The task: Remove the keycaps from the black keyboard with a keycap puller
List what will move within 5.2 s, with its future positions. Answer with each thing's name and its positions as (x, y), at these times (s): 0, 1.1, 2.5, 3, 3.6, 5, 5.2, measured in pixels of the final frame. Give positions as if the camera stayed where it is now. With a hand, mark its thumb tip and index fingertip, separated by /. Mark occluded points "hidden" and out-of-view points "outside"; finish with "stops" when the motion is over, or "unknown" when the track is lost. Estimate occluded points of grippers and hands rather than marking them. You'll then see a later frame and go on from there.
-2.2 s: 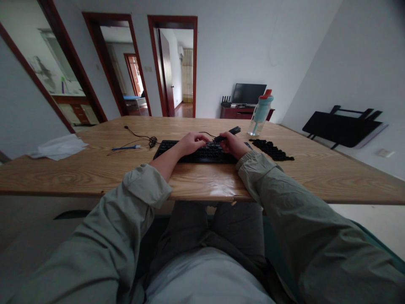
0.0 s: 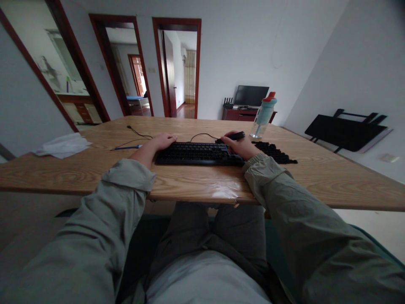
black keycap puller: (232, 138) (231, 139) (230, 138) (229, 137) (228, 137) (222, 147) (223, 144)
left hand: (178, 139)/(176, 144) (178, 140)/(177, 144) (177, 140)/(177, 143) (209, 149)/(212, 149) (209, 147)/(212, 148) (209, 149)/(210, 151) (208, 150)/(207, 147)
right hand: (221, 138)/(223, 139) (222, 140)/(223, 139) (223, 135)/(224, 137) (221, 136)/(222, 136) (218, 136)/(220, 136) (215, 149)/(214, 149) (214, 146)/(213, 147)

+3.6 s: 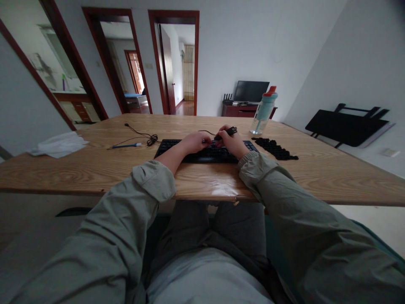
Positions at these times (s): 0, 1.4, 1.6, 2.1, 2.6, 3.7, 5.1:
black keycap puller: (227, 133) (221, 144) (222, 141) (218, 132) (216, 130) (214, 126) (234, 127)
left hand: (208, 145)/(212, 145) (208, 146)/(209, 148) (207, 147)/(206, 145) (207, 148)/(209, 143) (208, 147)/(210, 144) (208, 147)/(207, 146) (198, 142)/(198, 144)
right hand: (217, 133)/(219, 133) (214, 146)/(213, 146) (213, 143)/(212, 144) (210, 136)/(212, 139) (207, 134)/(212, 139) (205, 124)/(208, 132) (226, 120)/(226, 128)

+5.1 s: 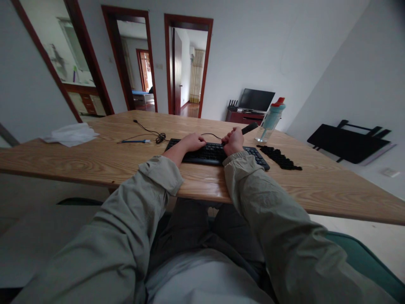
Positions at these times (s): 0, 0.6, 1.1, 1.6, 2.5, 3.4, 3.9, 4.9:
black keycap puller: (242, 133) (304, 129) (312, 138) (320, 148) (286, 167) (295, 165) stops
black keycap: hidden hidden hidden (271, 168) (278, 169) (286, 170) (287, 171) (288, 173)
left hand: (205, 144)/(205, 146) (196, 139)/(197, 141) (193, 139)/(193, 140) stops
right hand: (234, 125)/(234, 133) (290, 124)/(289, 135) unknown

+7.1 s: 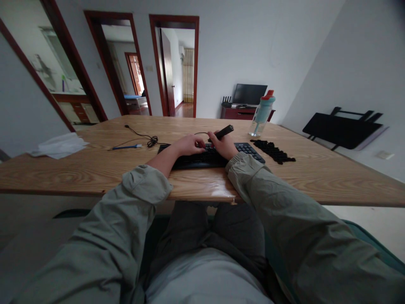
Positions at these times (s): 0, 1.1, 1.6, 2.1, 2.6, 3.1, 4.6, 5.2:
black keycap puller: (220, 134) (215, 144) (216, 143) (212, 140) (211, 135) (214, 131) hidden (239, 130)
left hand: (204, 151)/(205, 150) (204, 151)/(201, 149) (200, 149)/(200, 147) (202, 150)/(202, 149) (202, 152)/(205, 149) (202, 152)/(204, 151) (195, 143)/(193, 146) (199, 143)/(199, 141)
right hand: (208, 132)/(211, 142) (204, 146)/(207, 147) (205, 146)/(209, 147) (202, 145)/(206, 146) (202, 141)/(203, 145) (202, 137)/(205, 140) unknown

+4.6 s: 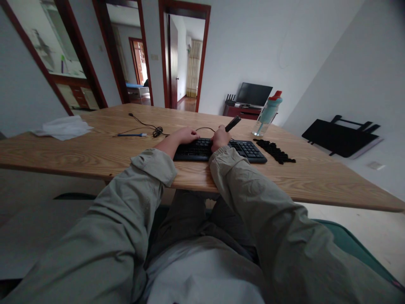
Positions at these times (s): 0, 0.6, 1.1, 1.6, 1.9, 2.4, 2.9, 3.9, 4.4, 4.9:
black keycap puller: hidden (245, 128) (240, 125) (240, 123) (241, 124) (219, 124) (211, 145) (292, 161) (295, 164) (293, 172)
black keycap: hidden (223, 135) (217, 131) (217, 129) hidden hidden hidden hidden hidden hidden
left hand: (200, 137)/(197, 140) (204, 137)/(204, 135) (222, 138)/(220, 135) (220, 138)/(216, 133) (217, 138)/(215, 134) (195, 131)/(195, 130) (179, 136)/(179, 135) (183, 137)/(181, 136) stops

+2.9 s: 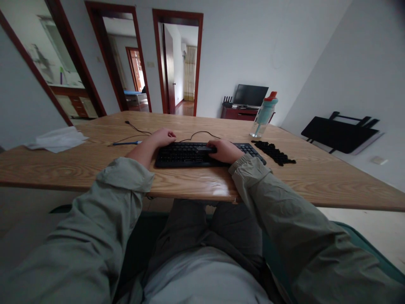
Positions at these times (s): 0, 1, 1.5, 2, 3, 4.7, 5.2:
black keycap puller: (208, 149) (291, 162) (295, 165) (293, 173) (281, 131) (229, 131) (228, 137)
left hand: (176, 141)/(175, 141) (179, 143)/(178, 142) (179, 142)/(178, 142) (179, 143)/(178, 143) (182, 138)/(178, 140) (217, 256)/(256, 277) (200, 148)/(202, 143)
right hand: (209, 155)/(207, 151) (290, 168)/(287, 165) (293, 172)/(296, 173) (293, 175)/(287, 171) (265, 128)/(256, 144) (212, 133)/(216, 138) (214, 140)/(213, 140)

